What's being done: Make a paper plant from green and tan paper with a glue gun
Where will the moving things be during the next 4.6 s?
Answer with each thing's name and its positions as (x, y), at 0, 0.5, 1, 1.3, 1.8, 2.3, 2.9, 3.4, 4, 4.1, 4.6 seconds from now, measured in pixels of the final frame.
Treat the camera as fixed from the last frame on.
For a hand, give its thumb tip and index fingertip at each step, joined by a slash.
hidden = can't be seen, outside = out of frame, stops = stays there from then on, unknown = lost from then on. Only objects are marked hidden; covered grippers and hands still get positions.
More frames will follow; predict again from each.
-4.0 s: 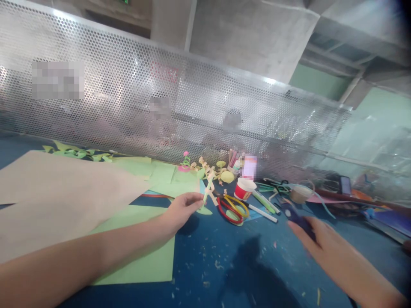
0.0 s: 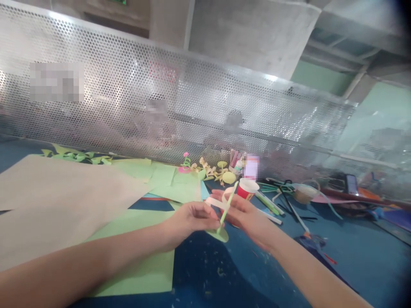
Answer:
green and tan paper plant: (223, 215) (225, 221) (219, 207) (218, 205) (218, 204) (218, 202) (218, 200) (216, 198) (215, 193) stops
left hand: (220, 225)/(217, 221) (222, 232)/(218, 226) (216, 217)/(211, 212) (216, 215)/(212, 210) (215, 213)/(214, 205) (215, 211)/(216, 204) (215, 211)/(216, 202) (214, 207)/(216, 205) (211, 203)/(214, 196) stops
right hand: (221, 203)/(213, 194) (217, 211)/(215, 211) (221, 208)/(220, 205) (223, 208)/(219, 206) (224, 207)/(217, 201) (224, 209)/(218, 204) (223, 209)/(215, 204) (219, 211)/(216, 207) (218, 211)/(212, 198) (222, 204)/(213, 195) (221, 203)/(215, 197)

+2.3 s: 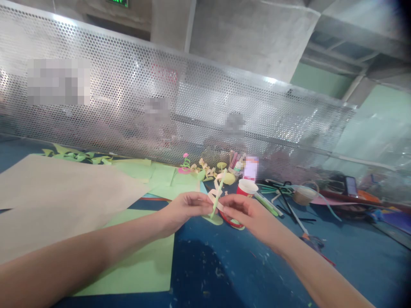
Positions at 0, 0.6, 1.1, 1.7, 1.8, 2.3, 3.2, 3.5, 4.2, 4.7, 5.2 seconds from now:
green and tan paper plant: (216, 202) (216, 200) (215, 198) (213, 193) (213, 191) (214, 193) (212, 190) (219, 202) (211, 198) (214, 199) (217, 201)
left hand: (213, 211)/(214, 204) (213, 211)/(214, 202) (212, 207)/(215, 205) (209, 203)/(212, 196) (209, 201)/(212, 194) (210, 200)/(212, 196) (210, 198)/(209, 195) (212, 202)/(212, 193) (210, 203)/(208, 204) (213, 208)/(213, 209) (213, 213)/(214, 210)
right hand: (222, 209)/(216, 204) (221, 209)/(213, 204) (217, 211)/(215, 207) (216, 210)/(211, 198) (220, 204)/(211, 195) (219, 203)/(213, 197) (221, 200)/(214, 199) (218, 205)/(217, 202) (216, 208)/(215, 206) (218, 207)/(215, 205) (215, 210)/(216, 208)

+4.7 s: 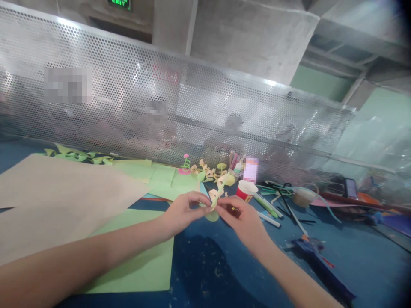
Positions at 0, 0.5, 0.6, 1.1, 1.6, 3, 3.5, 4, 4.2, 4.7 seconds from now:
left hand: (213, 209)/(213, 209) (213, 214)/(214, 210) (214, 214)/(215, 209) (212, 210)/(214, 209) (213, 213)/(211, 213) (215, 211)/(214, 212) (214, 206)/(212, 209) (214, 207)/(212, 209) (213, 206)/(212, 208) (202, 206)/(202, 206)

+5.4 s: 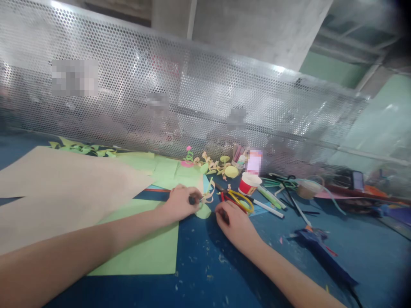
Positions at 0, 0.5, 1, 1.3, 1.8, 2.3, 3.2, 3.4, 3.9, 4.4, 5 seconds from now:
left hand: (196, 205)/(201, 199) (187, 190)/(196, 193) (191, 189)/(198, 193) (195, 188)/(200, 193) (200, 187)/(205, 185) (213, 184)/(215, 180) (211, 183)/(213, 183) stops
right hand: (220, 213)/(217, 215) (220, 215)/(216, 214) (221, 215)/(217, 215) (221, 215)/(216, 215) (221, 215)/(217, 215) (222, 215)/(217, 214) (222, 214)/(218, 214) (222, 215)/(218, 214) (222, 216)/(218, 215) (240, 186)/(235, 185) (231, 187)/(231, 183)

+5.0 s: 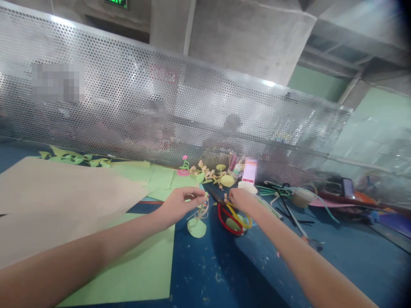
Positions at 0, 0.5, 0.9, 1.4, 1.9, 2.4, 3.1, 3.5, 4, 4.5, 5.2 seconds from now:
small folded tan paper piece: (226, 197) (226, 190) (209, 195) (208, 198) (211, 198) (211, 200) (212, 200) (220, 239) stops
left hand: (207, 199)/(207, 197) (206, 200)/(206, 198) (205, 198)/(207, 194) (205, 202)/(208, 197) (209, 201)/(212, 200) (208, 201)/(210, 201) (206, 201)/(207, 200) (207, 202)/(207, 201) (201, 188)/(203, 192) (202, 188)/(200, 191) (203, 191)/(201, 191)
right hand: (227, 199)/(228, 194) (223, 191)/(222, 191) (212, 198)/(209, 194) (210, 200)/(211, 197) (212, 200)/(214, 199) (215, 198)/(214, 199) (214, 200)/(212, 198) (221, 239)/(220, 236) (218, 224)/(221, 227) (218, 224)/(223, 229) (214, 216)/(209, 201)

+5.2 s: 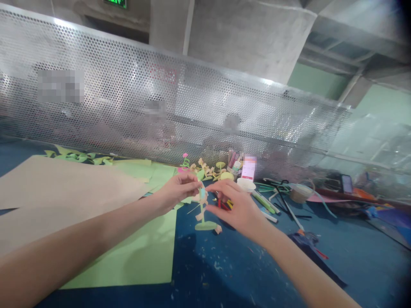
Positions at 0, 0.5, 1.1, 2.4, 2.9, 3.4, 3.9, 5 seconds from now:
left hand: (201, 184)/(200, 184) (205, 189)/(204, 189) (205, 193)/(204, 192) (205, 196)/(205, 192) (203, 195)/(202, 191) (204, 197)/(204, 192) (205, 202)/(207, 192) (203, 207)/(202, 197)
right hand: (211, 205)/(206, 192) (209, 204)/(206, 199) (209, 205)/(206, 194) (219, 211)/(216, 211) (212, 204)/(211, 197) (209, 204)/(205, 202) (209, 202)/(204, 202) (205, 204)/(204, 202)

